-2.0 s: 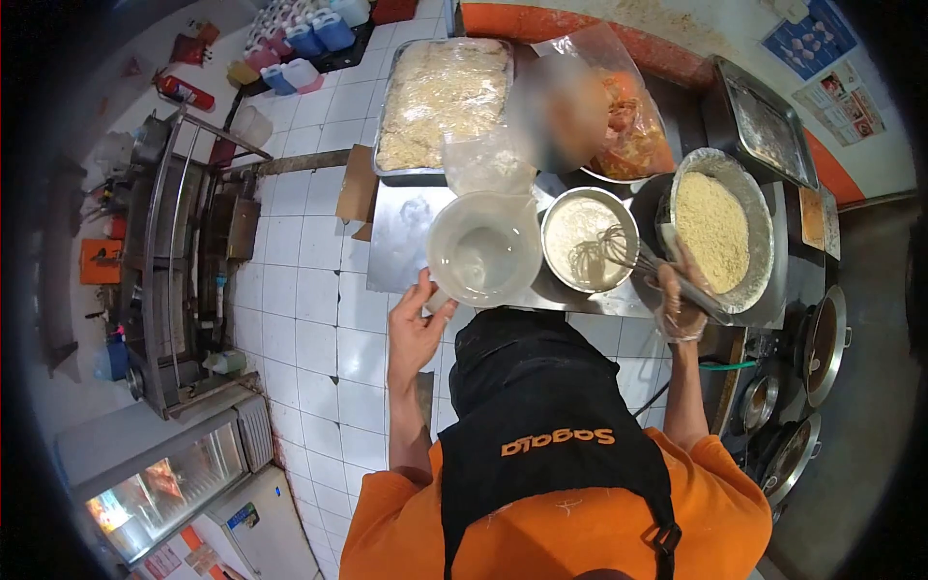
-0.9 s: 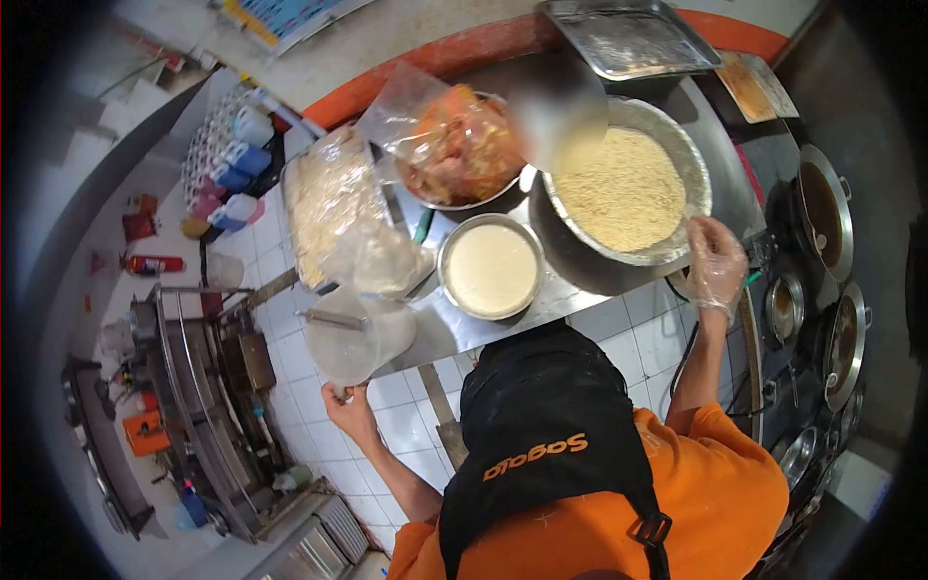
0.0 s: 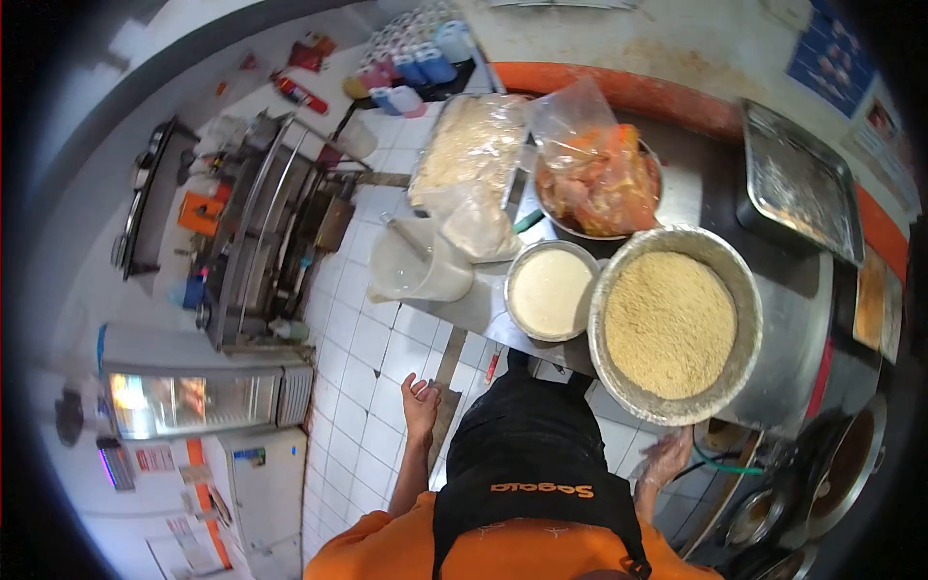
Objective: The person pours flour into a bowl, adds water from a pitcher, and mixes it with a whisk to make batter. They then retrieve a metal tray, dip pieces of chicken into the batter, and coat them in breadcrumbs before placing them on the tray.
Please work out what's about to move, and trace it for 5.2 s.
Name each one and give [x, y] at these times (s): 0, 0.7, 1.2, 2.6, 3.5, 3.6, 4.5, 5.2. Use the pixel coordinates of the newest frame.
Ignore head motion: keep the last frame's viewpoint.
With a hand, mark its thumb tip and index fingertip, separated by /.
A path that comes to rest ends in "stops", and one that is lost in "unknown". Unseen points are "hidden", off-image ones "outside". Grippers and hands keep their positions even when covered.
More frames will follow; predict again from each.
shallow steel tray: hidden hidden [131, 215] [131, 215] [132, 211] [133, 212] [124, 210] [102, 217]
left hand: [436, 388]/[413, 374] [421, 464]/[404, 433] [345, 451]/[329, 431] [252, 246]/[256, 242] [127, 229]/[124, 218] [126, 233]/[123, 220] [111, 223]/[110, 215] [95, 243]/[92, 235]
right hand: [679, 433]/[682, 424] [413, 406]/[431, 352] [279, 433]/[278, 391] [337, 194]/[345, 173] [182, 132]/[177, 130] [154, 145]/[149, 145] [136, 161]/[137, 157] [136, 162]/[134, 158]

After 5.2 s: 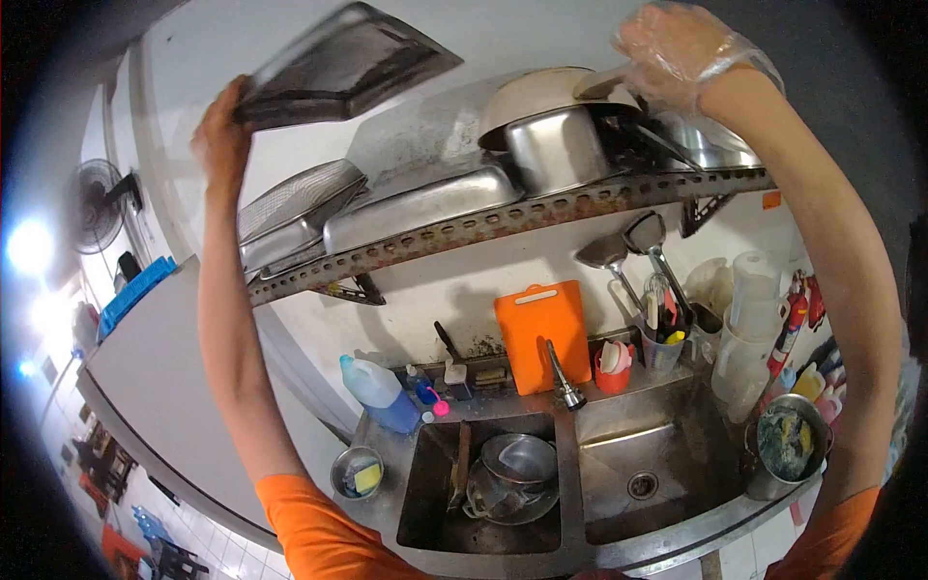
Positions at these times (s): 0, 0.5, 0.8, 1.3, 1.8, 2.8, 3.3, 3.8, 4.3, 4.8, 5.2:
shallow steel tray: [348, 65] outside outside hidden [837, 516] hidden hidden hidden hidden hidden hidden
beige pan with wooden handle: [558, 96] [713, 113] hidden hidden hidden hidden hidden hidden hidden hidden hidden
left hand: [238, 111]/[242, 76] [138, 72]/[128, 68] unknown

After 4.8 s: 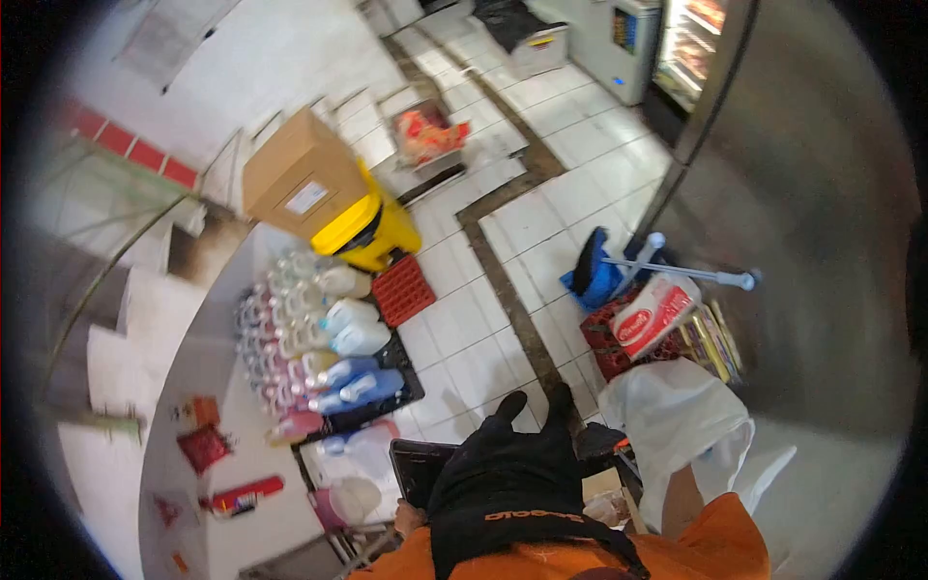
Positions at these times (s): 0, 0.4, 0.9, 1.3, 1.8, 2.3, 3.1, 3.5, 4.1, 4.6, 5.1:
shallow steel tray: [426, 471] [419, 406] [496, 322] [453, 371] [433, 361] [501, 449] outside outside hidden hidden [874, 451]
white plastic sack: [682, 428] [629, 483] [567, 430] [581, 414] [581, 414] [581, 414] [581, 414] [581, 414] hidden hidden hidden
blue plastic breadcrumb bag: hidden hidden [549, 549] outside outside outside outside outside hidden hidden hidden
left hand: [416, 508]/[400, 501] [401, 423]/[392, 416] [456, 354]/[462, 328] [431, 366]/[431, 351] [414, 364]/[410, 349] [483, 443]/[502, 432] outside outside outside unknown
right hand: [669, 431]/[672, 422] [597, 492]/[605, 480] [531, 544]/[544, 545] outside outside outside outside outside unknown

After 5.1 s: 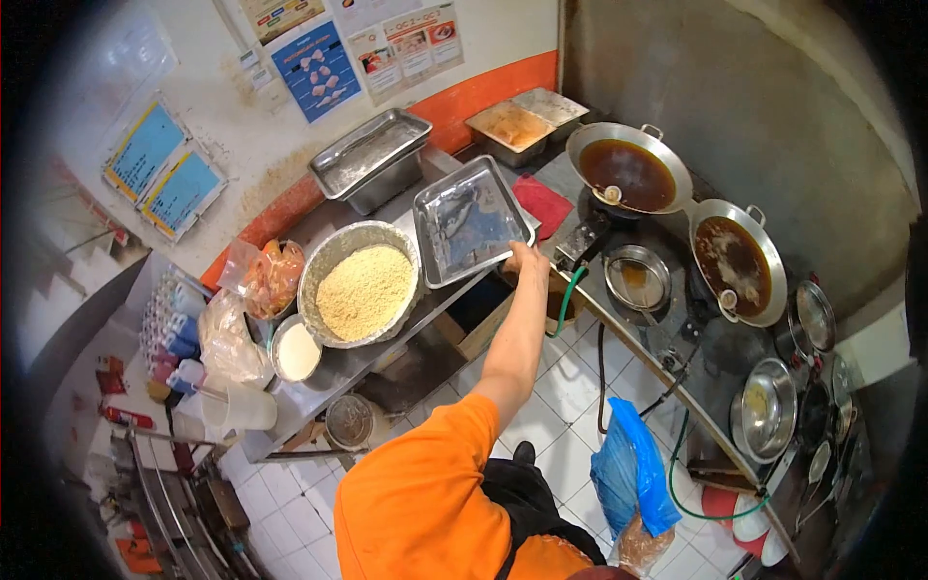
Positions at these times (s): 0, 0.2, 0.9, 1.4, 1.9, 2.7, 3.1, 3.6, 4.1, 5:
blue plastic breadcrumb bag: [632, 471] [620, 451] [377, 347] [290, 280] [287, 255] [247, 293] [262, 276] [296, 267] [313, 261] [330, 253]
left hand: [511, 239]/[507, 251] [509, 224]/[512, 221] [354, 351]/[343, 320] [272, 283]/[273, 269] [282, 264]/[278, 254] [248, 308]/[245, 304] [230, 335]/[213, 326] [245, 309]/[231, 312] [276, 226]/[276, 232] [312, 186]/[331, 217]
right hand: [638, 509]/[648, 508] [635, 481]/[648, 473] [422, 359]/[435, 318] [323, 285]/[290, 258] [313, 257]/[321, 243] [272, 263]/[279, 252] [349, 237]/[327, 232] [363, 243]/[362, 228] [364, 217]/[352, 232] [367, 243]/[348, 252]

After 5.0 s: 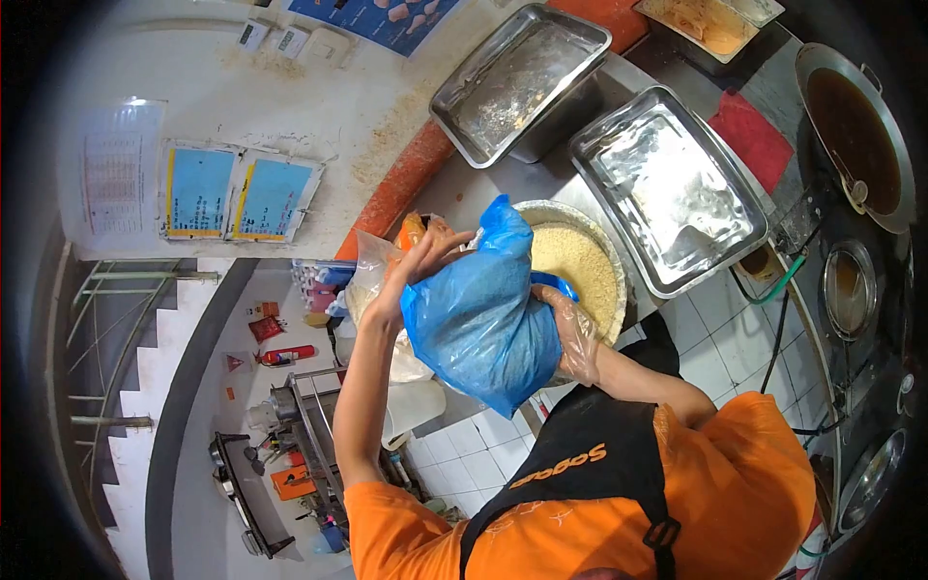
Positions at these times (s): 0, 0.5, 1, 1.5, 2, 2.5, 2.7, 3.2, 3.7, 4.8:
blue plastic breadcrumb bag: [486, 316] [494, 326] [487, 321] [461, 312] [458, 313] [452, 311] [438, 323] [424, 320] [429, 312] [434, 325]
left hand: [430, 233]/[476, 247] [413, 311]/[432, 300] [376, 324]/[390, 315] [342, 298]/[362, 267] [341, 288]/[372, 253] [466, 381]/[451, 362] [419, 366]/[421, 358] [378, 356]/[394, 350] [349, 325]/[375, 333] [364, 341]/[387, 334]
right hand: [538, 283]/[510, 289] [544, 284]/[518, 299] [573, 272]/[530, 286] [535, 293]/[508, 307] [527, 295]/[499, 321] [520, 300]/[493, 323] [525, 300]/[502, 326] [540, 284]/[502, 319] [549, 280]/[518, 296] [547, 317]/[536, 323]

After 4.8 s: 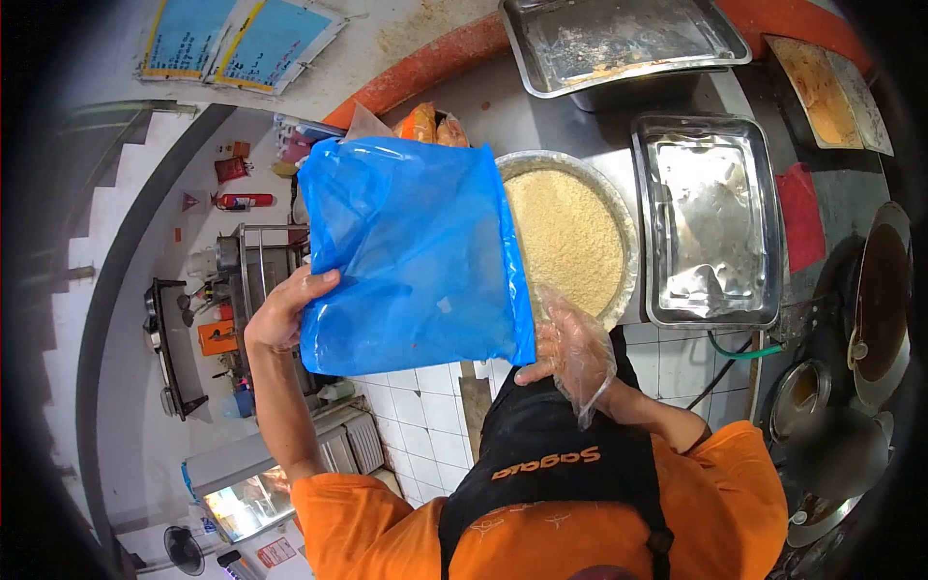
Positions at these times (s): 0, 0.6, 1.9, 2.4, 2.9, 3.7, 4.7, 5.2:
large metal bowl of breadcrumbs: [563, 239] [563, 239] [563, 239] [563, 239] [539, 249] [507, 255] stops
blue plastic breadcrumb bag: [416, 255] [395, 236] [341, 235] [388, 240] [388, 240] hidden hidden hidden
raw chicken piece: hidden hidden hidden hidden hidden [389, 175] [383, 178] [431, 285]
left hand: [334, 273]/[362, 257] [348, 371]/[349, 357] [321, 279]/[324, 282] [444, 361]/[452, 368] [396, 374]/[398, 371] [385, 183]/[377, 167] [375, 185]/[376, 167] [417, 313]/[415, 283]
right hand: [549, 306]/[529, 296] [553, 251]/[529, 251] [512, 324]/[549, 298] [475, 326]/[521, 301] [501, 281]/[516, 265] [553, 273]/[541, 235] [545, 221]/[550, 203] [434, 299]/[433, 271]

